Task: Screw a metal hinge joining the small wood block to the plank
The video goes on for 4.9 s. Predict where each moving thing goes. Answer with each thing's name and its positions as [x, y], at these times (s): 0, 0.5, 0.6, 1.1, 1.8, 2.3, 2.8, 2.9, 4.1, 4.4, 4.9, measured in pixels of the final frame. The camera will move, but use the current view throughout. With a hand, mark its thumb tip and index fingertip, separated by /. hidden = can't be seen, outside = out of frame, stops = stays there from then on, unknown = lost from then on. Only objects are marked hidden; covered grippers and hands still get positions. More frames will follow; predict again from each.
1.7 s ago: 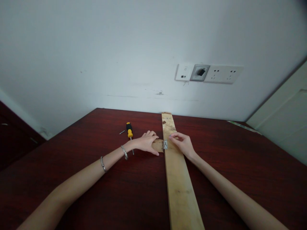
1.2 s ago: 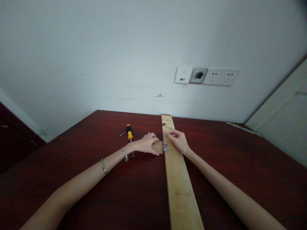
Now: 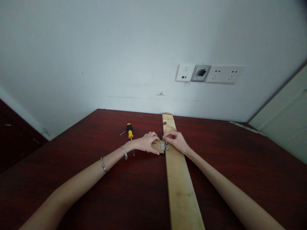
left hand: [159, 156]/[160, 143] [159, 156]/[160, 143] [159, 156]/[160, 143] [159, 156]/[160, 142] [159, 155]/[160, 142] [159, 155]/[160, 141] [159, 154]/[160, 141] [159, 154]/[160, 141] [145, 124]/[146, 123] [127, 124]/[127, 125] [121, 135]/[121, 135]

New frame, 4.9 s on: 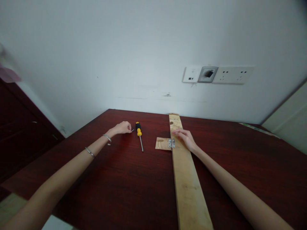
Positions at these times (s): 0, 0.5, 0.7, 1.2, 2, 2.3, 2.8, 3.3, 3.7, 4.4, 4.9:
small metal screw: [132, 130] [133, 130] [134, 127] [157, 122] [170, 127] [171, 128] [175, 135] [170, 141] [170, 141] hidden hidden
left hand: [130, 132]/[130, 132] [131, 132]/[130, 132] [132, 129]/[132, 130] [155, 124]/[155, 125] [171, 130]/[169, 131] [172, 131]/[170, 132] [169, 153]/[170, 131] [168, 155]/[167, 140] stops
right hand: [176, 133]/[172, 134] [176, 133]/[172, 135] [175, 133]/[171, 134] [173, 134]/[170, 135] [174, 128]/[172, 128] [171, 129]/[171, 129] [174, 136]/[174, 136] [170, 141]/[170, 140] [170, 143]/[170, 141] [169, 144]/[169, 143] [170, 144]/[169, 144]

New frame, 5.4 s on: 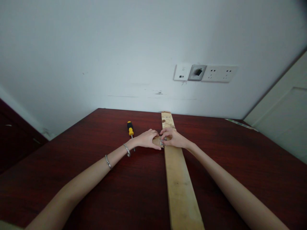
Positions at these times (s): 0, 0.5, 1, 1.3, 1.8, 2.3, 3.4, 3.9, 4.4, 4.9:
left hand: [161, 151]/[159, 140] [161, 151]/[158, 140] [160, 151]/[158, 140] [160, 152]/[160, 139] [160, 153]/[160, 137] [156, 151]/[159, 135] [130, 123]/[125, 127] [136, 125]/[128, 131] [134, 126]/[129, 131] [135, 119]/[133, 123]
right hand: [162, 143]/[161, 142] [161, 143]/[162, 143] [161, 144]/[161, 142] [165, 131]/[163, 125] [172, 125]/[170, 124] [179, 125]/[177, 126] stops

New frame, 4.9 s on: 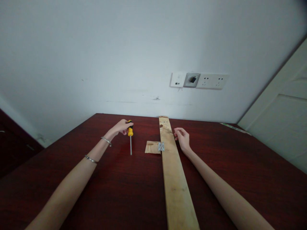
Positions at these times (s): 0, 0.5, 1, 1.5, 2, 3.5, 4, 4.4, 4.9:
yellow and black screwdriver: [130, 133] [155, 127] [162, 127] [164, 128] [173, 120] [164, 120] stops
left hand: [133, 124]/[131, 128] [159, 114]/[157, 111] [166, 119]/[163, 113] [169, 121]/[165, 113] [156, 136]/[156, 127] [154, 157]/[154, 144] stops
right hand: [175, 130]/[175, 131] [163, 124]/[163, 123] [161, 129]/[163, 124] [161, 127]/[163, 120] [172, 120]/[174, 112] [164, 122]/[167, 112] [163, 123]/[166, 113] stops

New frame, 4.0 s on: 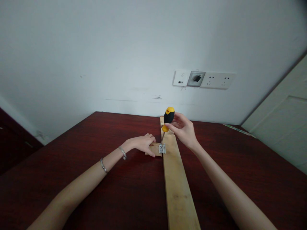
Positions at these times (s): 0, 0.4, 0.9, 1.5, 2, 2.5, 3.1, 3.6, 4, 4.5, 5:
right hand: [166, 125]/[169, 114] [166, 126]/[169, 115] [165, 126]/[168, 115] [165, 126]/[168, 115] [164, 126]/[167, 115] [163, 127]/[166, 116] [163, 127]/[164, 116] [165, 126]/[168, 113] [168, 124]/[174, 104] [167, 125]/[172, 108] [167, 125]/[172, 108]

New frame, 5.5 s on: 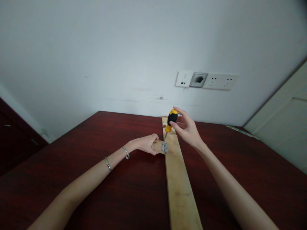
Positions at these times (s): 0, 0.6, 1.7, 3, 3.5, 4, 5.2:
right hand: [171, 123]/[172, 108] [169, 125]/[171, 113] [168, 126]/[171, 114] [173, 123]/[170, 112] [168, 125]/[172, 114] stops

